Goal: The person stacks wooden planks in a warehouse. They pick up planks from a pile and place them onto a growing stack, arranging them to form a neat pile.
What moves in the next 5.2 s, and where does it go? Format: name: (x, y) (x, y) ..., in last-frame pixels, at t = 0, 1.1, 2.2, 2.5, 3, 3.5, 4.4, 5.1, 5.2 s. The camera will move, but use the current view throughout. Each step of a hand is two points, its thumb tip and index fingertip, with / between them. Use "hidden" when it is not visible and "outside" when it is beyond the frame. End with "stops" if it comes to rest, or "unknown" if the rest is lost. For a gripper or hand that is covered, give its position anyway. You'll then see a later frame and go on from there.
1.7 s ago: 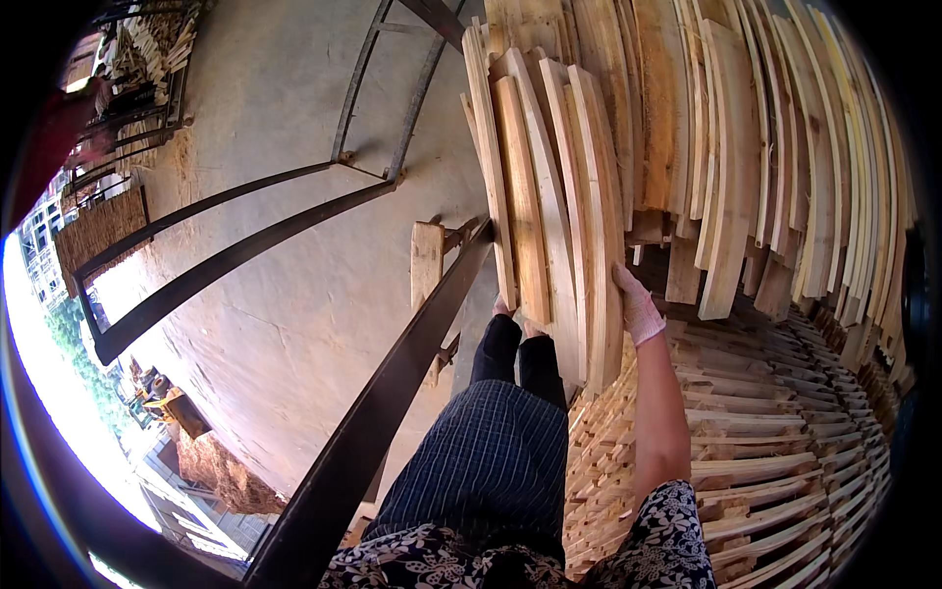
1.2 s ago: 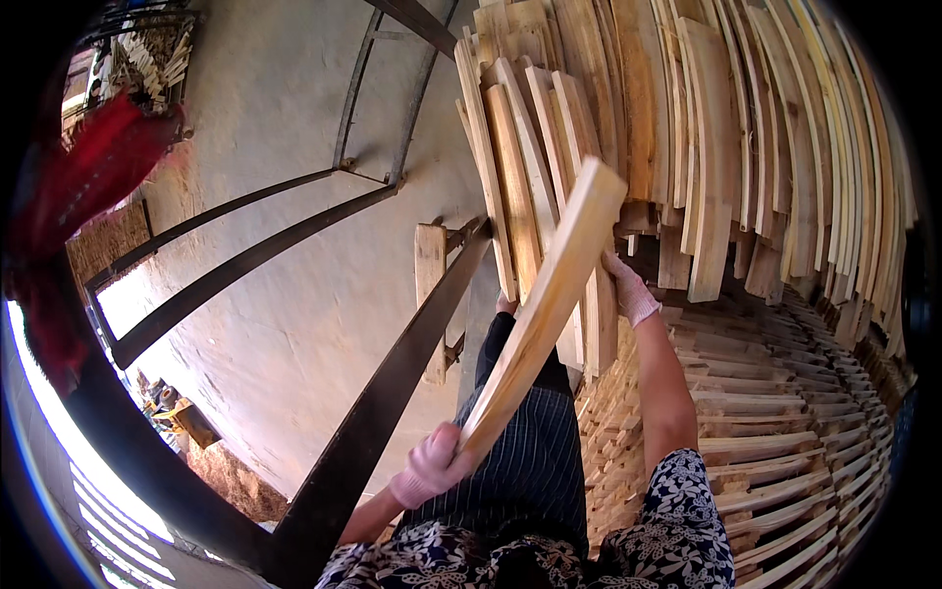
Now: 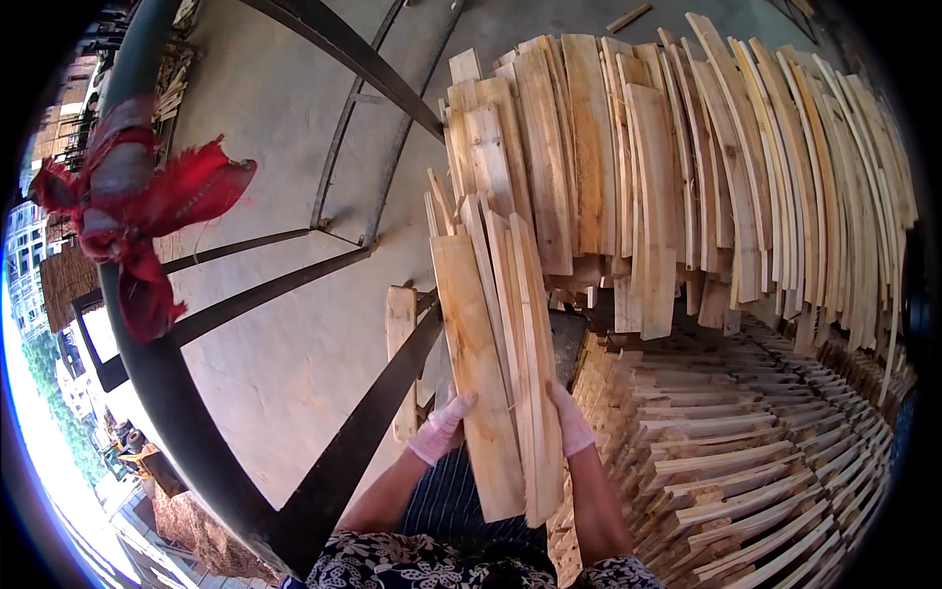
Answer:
bundle of long wooden planks: (515, 353) (769, 429) outside outside outside hidden hidden hidden hidden
wide pale plank with yellow stain: (477, 375) (697, 438) outside outside stops
left hand: (474, 397)/(481, 382) (601, 540)/(604, 413) outside outside outside outside outside (820, 554)/(832, 536) (823, 551)/(834, 533)
right hand: (547, 380)/(531, 375) (758, 514)/(733, 464) outside outside outside outside outside unknown

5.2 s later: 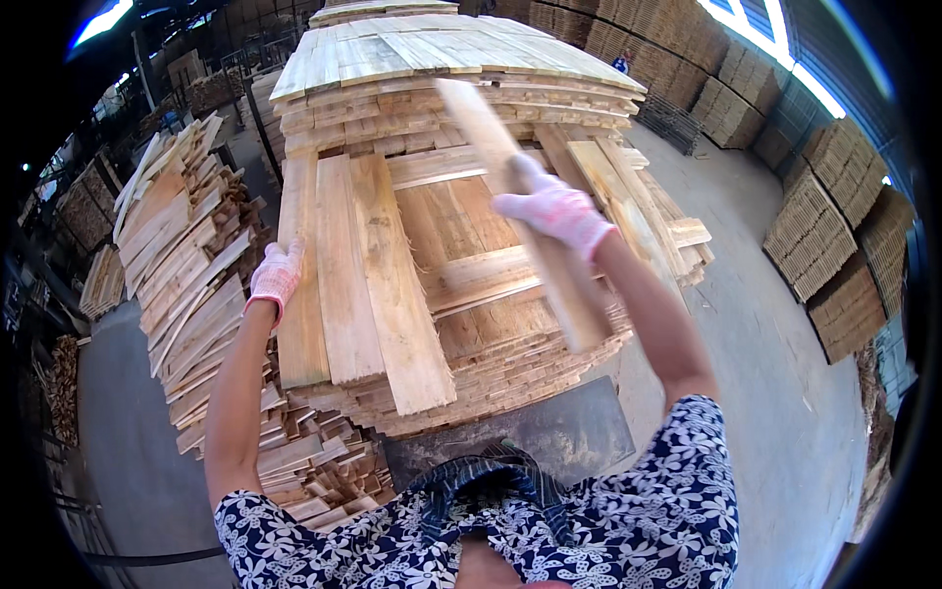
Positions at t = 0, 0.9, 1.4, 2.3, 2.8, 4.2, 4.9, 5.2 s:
light brown plank: (523, 214) (438, 245) stops
pale plank with small knots: (586, 208) (586, 208) (586, 208) (601, 213) (498, 233) (479, 239) stops
short golden plank: hidden hidden (629, 196) (633, 213) (644, 198) (523, 217) (510, 217) (494, 217)
left hand: (286, 252)/(284, 243) (299, 254)/(275, 255) (560, 207)/(537, 182) (616, 198)/(581, 176) (525, 230)/(484, 199) (297, 262)/(268, 274) (298, 260)/(264, 270) (300, 264)/(259, 269)
right hand: (499, 206)/(523, 166) (414, 232)/(426, 211) (615, 206)/(631, 206) (626, 210)/(643, 190) (632, 194)/(642, 170) (498, 214)/(511, 180) (482, 191)/(488, 178) (467, 199)/(478, 180)

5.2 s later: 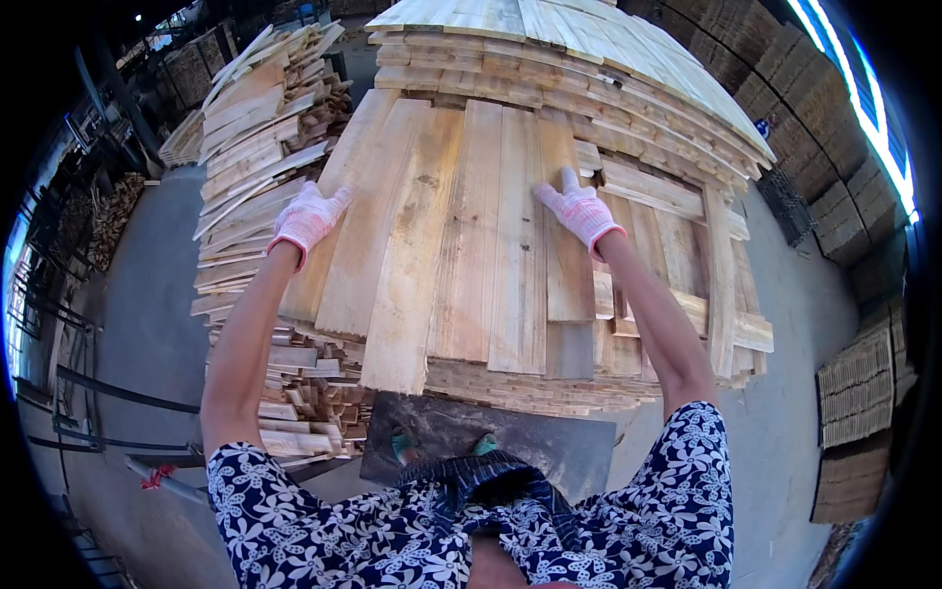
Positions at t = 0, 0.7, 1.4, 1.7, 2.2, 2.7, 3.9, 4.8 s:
narrow wooden slat: (720, 277) (644, 240) hidden hidden hidden hidden hidden hidden
bundle of short wooden planks: hidden hidden hidden hidden (262, 357) (260, 346) (257, 375) (278, 382)
whitish plank: hidden hidden hidden hidden hidden hidden (243, 390) (275, 392)
left hand: (348, 193)/(313, 183) (343, 193)/(299, 187) (311, 192)/(318, 177) (337, 352)/(348, 357) (353, 456)/(349, 456) (352, 455)/(349, 456) (268, 401)/(264, 405) (292, 407)/(291, 416)
right hand: (541, 191)/(564, 176) (625, 213)/(629, 195) (614, 174)/(613, 161) (213, 223)/(212, 216) (303, 365)/(296, 342) (306, 365)/(298, 335) (296, 381)/(306, 381) (299, 389)/(309, 377)

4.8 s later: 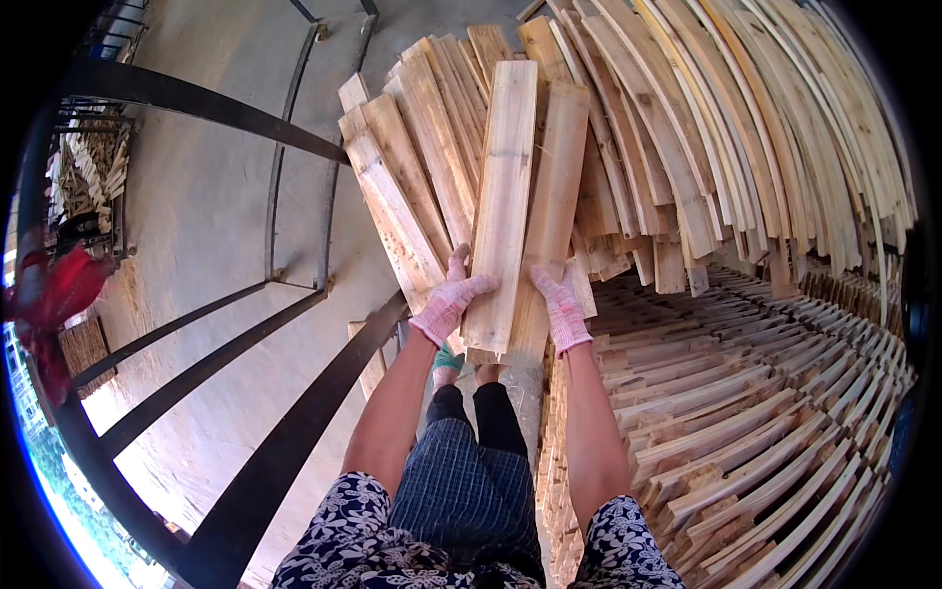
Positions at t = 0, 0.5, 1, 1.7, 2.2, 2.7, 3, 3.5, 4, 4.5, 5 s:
bundle of short wooden planks: (527, 214) (491, 384) (832, 523) hidden outside outside outside hidden hidden hidden hidden
whitish plank: (502, 206) (473, 367) hidden hidden outside outside outside outside hidden hidden hidden
left hand: (495, 277)/(466, 246) (457, 457)/(439, 396) outside/(565, 569) unknown
right hand: (531, 269)/(549, 257) (494, 434)/(498, 407) outside/(712, 554) unknown

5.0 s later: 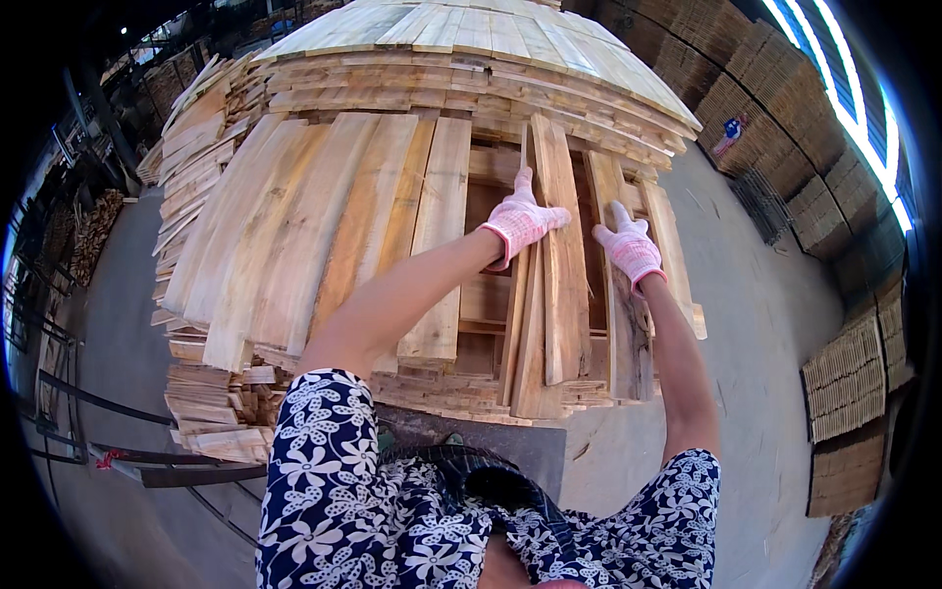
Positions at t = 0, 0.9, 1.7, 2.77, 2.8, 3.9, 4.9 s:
orange-brown plank: (361, 236) (349, 232) (358, 226) (396, 222) (416, 223) (582, 263) (262, 269)
plank with dark bark scar: (621, 277) (575, 259) (543, 249) (536, 268) stops
smooth tan plank: (670, 258) (670, 258) (670, 258) (671, 285) (666, 282) (683, 289) (607, 218)
left hand: (574, 224)/(526, 174) (404, 218)/(383, 181) (409, 222)/(388, 190) (434, 207)/(415, 163) (453, 206)/(432, 161) (584, 204)/(534, 174) (304, 184)/(281, 148)
right hand: (602, 233)/(623, 207) (562, 231)/(591, 197) (532, 196)/(548, 191) (668, 273)/(674, 260) (664, 272)/(669, 258) (661, 258)/(680, 234) (592, 216)/(590, 157)

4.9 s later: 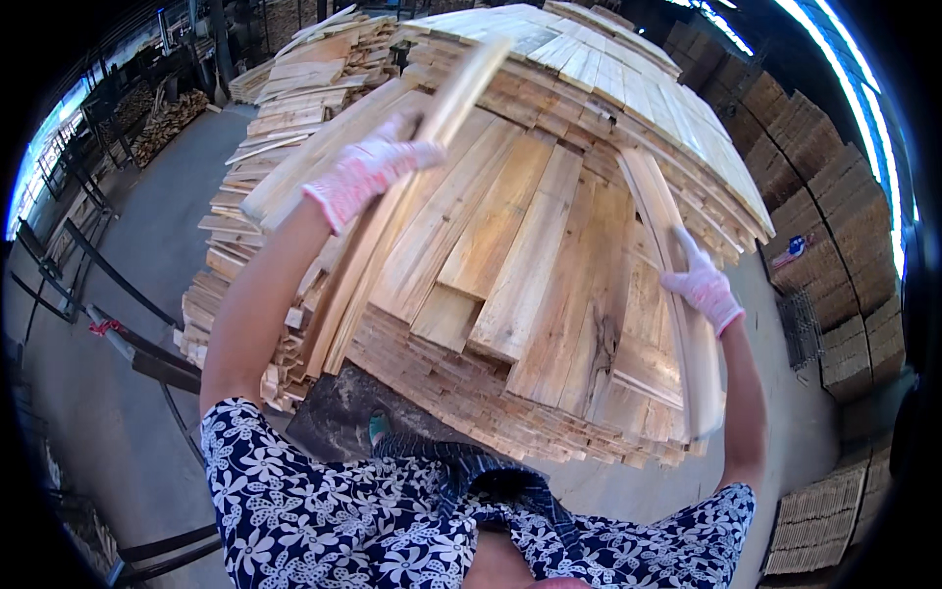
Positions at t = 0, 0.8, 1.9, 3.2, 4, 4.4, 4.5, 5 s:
orange-brown plank: (400, 206) (407, 321) (335, 293) (362, 204) hidden hidden hidden hidden
smooth tan plank: (680, 287) (544, 207) (453, 122) (395, 113) hidden hidden hidden hidden
left hand: (447, 152)/(425, 112) (394, 293)/(387, 295) (361, 291)/(367, 299) (367, 233)/(373, 223) (274, 353)/(282, 364) (260, 377)/(264, 398) (255, 378)/(259, 402) (250, 380)/(259, 403)
right hand: (664, 282)/(678, 230) (549, 221)/(547, 173) (454, 130)/(452, 102) (460, 260)/(438, 203) (251, 327)/(251, 311) (262, 318)/(264, 311) (254, 309)/(256, 296) (245, 327)/(248, 307)

